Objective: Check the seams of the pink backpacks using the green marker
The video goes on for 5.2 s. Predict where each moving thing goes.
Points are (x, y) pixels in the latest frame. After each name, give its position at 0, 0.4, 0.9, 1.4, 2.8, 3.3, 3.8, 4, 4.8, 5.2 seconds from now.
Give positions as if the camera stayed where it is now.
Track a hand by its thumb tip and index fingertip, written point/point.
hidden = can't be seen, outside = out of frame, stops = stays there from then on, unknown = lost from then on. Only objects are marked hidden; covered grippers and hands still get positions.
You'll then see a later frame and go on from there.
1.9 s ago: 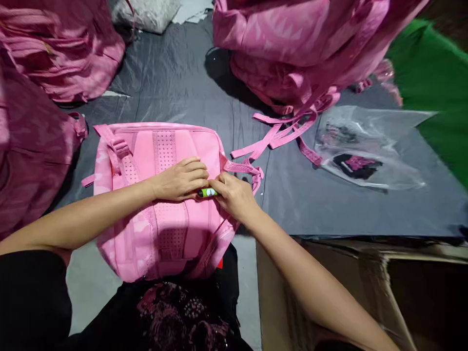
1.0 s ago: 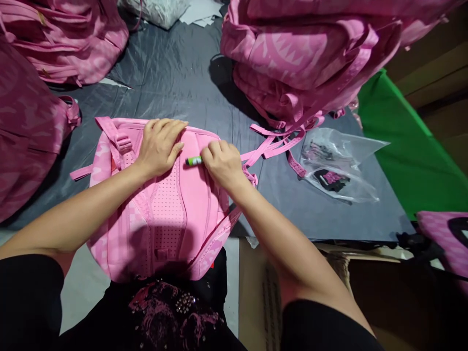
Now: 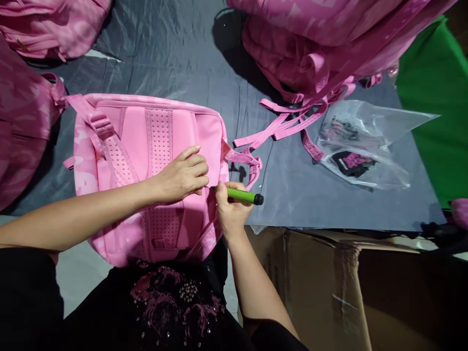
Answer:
pink backpack: (150, 179) (150, 177) (151, 177) (153, 190) (182, 228) (178, 221) (174, 215) (174, 214) (174, 215) (177, 216)
green marker: (240, 195) (242, 187) (241, 187) (236, 210) (208, 203) (204, 187) (202, 186) (196, 183) (186, 183) (188, 183)
left hand: (209, 190)/(199, 183) (209, 188)/(199, 183) (208, 188)/(201, 183) (193, 177)/(191, 165) (178, 172)/(203, 132) (180, 163)/(198, 131) (176, 160)/(200, 131) (178, 158)/(198, 131) (175, 161)/(198, 131) (179, 163)/(198, 129)
right hand: (218, 183)/(219, 188) (219, 178)/(219, 184) (218, 179)/(218, 185) (219, 197)/(228, 179) (188, 199)/(187, 189) (186, 196)/(182, 186) (189, 188)/(180, 181) (182, 186)/(174, 180) (172, 184)/(170, 178) (173, 182)/(173, 178)

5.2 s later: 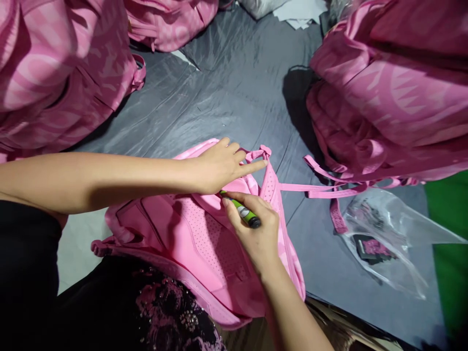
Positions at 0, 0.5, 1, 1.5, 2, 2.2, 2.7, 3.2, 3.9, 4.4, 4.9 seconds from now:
pink backpack: (208, 232) (205, 232) (207, 240) (212, 250) (208, 240) (209, 235) (210, 231) (209, 230) (206, 234) (184, 218) (186, 220)
green marker: (241, 211) (242, 209) (238, 219) (225, 220) (207, 207) (203, 201) (199, 196) (197, 194) (194, 194) (279, 246) (416, 251)
clear plastic bag of labels: (384, 236) (384, 236) (384, 236) (384, 236) (384, 236) (384, 236) (384, 236) (384, 236) (384, 236) (384, 236) (430, 250)
left hand: (231, 184)/(264, 163) (230, 183)/(263, 163) (193, 188)/(251, 147) (184, 175)/(228, 150) (175, 172)/(214, 138) (175, 171)/(216, 136) (173, 168)/(214, 138) (175, 166)/(211, 139) (177, 167)/(209, 139) (179, 156)/(208, 135) (175, 156)/(203, 135)
right hand: (227, 202)/(226, 198) (229, 198)/(229, 200) (225, 206)/(225, 204) (214, 209)/(213, 209) (192, 199)/(193, 192) (188, 197)/(190, 188) (189, 191)/(183, 179) (188, 191)/(180, 178) (184, 191)/(175, 178) (279, 224)/(271, 208) (408, 235)/(402, 233)

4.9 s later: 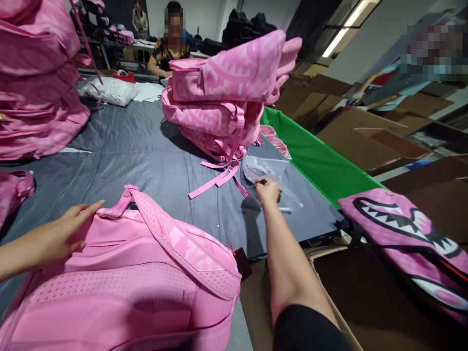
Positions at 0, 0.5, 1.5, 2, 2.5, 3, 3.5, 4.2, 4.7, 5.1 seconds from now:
pink backpack: (128, 283) (111, 304) (104, 300) (96, 291) (97, 295) (100, 310) (105, 318) outside (77, 321) (71, 318)
green marker: (268, 185) (259, 104) (166, 186) (159, 181) (163, 182) (165, 191) (123, 213) (73, 251) (82, 263) (79, 272)
clear plastic bag of labels: (269, 181) (243, 170) (137, 177) (141, 176) (140, 176) (135, 177) stops
small black and pink label: hidden hidden hidden hidden hidden hidden (98, 228) (36, 258) (68, 269) hidden
left hand: (85, 232)/(104, 201) (75, 243)/(98, 209) (40, 267)/(65, 224) (44, 261)/(71, 222) (44, 260)/(70, 219) (43, 260)/(70, 217) (46, 259)/(72, 216) (26, 259)/(29, 257) (34, 303)/(3, 271) (33, 302)/outside
right hand: (260, 180)/(258, 180) (252, 116)/(243, 115) (154, 189)/(144, 179) (136, 185)/(138, 180) (151, 187)/(154, 187) (153, 197)/(155, 196) (108, 223)/(113, 223) (53, 258)/(46, 254) (84, 261)/(77, 268) (78, 267)/(80, 275)

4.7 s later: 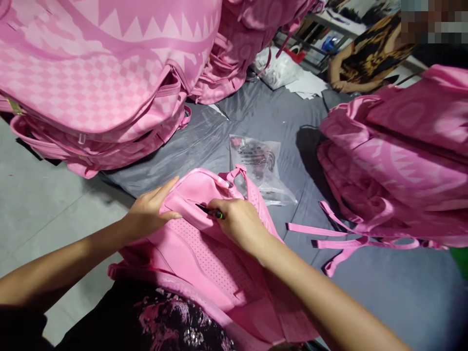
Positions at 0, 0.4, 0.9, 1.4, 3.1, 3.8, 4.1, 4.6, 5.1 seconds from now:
pink backpack: (208, 255) (209, 252) (196, 247) (201, 248) hidden (461, 331) stops
green marker: (214, 213) (207, 216) (223, 194) (297, 251) hidden (298, 239) (275, 266) (257, 279) (248, 254)
pink backpack: (106, 59) (106, 59) (106, 59) (106, 59) (111, 42) (152, 34) (206, 206) (195, 211) (187, 208)
left hand: (183, 213)/(178, 177) (184, 213)/(180, 176) (175, 205)/(171, 173) (176, 213)/(178, 198) (169, 112)/(154, 56) unknown
right hand: (217, 213)/(208, 212) (209, 213)/(204, 217) (186, 200)/(184, 201) (278, 248)/(284, 227) unknown

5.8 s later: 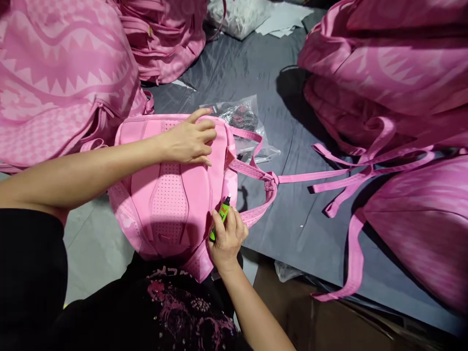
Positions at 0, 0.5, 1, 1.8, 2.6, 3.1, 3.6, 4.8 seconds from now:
green marker: (220, 219) (239, 224) (245, 203) (241, 201) (239, 205) (247, 330) (221, 228) (223, 210)
pink backpack: (174, 193) (177, 185) (171, 181) (172, 183) (167, 195) (111, 223) (197, 253) (204, 227)
left hand: (212, 163)/(201, 153) (212, 199)/(207, 180) (210, 195)/(203, 190) (212, 193)/(203, 189) (200, 194)/(200, 181) (186, 242)/(160, 207) (194, 213)/(198, 205) (205, 188)/(220, 156)
right hand: (214, 224)/(212, 209) (226, 211)/(237, 207) (230, 194)/(229, 196) (223, 194)/(224, 194) (221, 199)/(220, 197) (226, 272)/(205, 330) (215, 225)/(203, 216) (212, 208)/(206, 198)

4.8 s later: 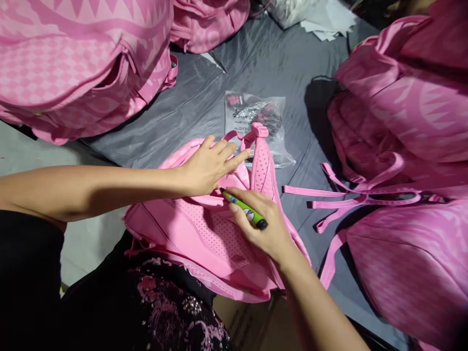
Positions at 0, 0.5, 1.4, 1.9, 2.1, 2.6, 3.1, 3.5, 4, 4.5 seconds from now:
green marker: (244, 209) (246, 205) (238, 201) (234, 199) (232, 198) (236, 201) (231, 200) (233, 203) (205, 188) (206, 189)
pink backpack: (212, 219) (210, 212) (206, 209) (207, 210) (206, 209) (212, 215) (218, 226) (220, 224) (215, 218) (212, 219)
left hand: (220, 181)/(247, 150) (219, 175)/(245, 151) (221, 168)/(247, 151) (220, 169)/(244, 151) (222, 164)/(242, 150) (202, 183)/(241, 149) (192, 169)/(229, 145) (178, 168)/(217, 130) (173, 168)/(215, 135) (173, 168)/(217, 134)
right hand: (231, 204)/(225, 193) (233, 206)/(225, 194) (225, 198)/(219, 190) (222, 196)/(220, 190) (220, 194)/(218, 189) (224, 195)/(222, 192) (221, 195)/(218, 191) (222, 197)/(219, 191) (192, 182)/(190, 176) (192, 181)/(191, 176)

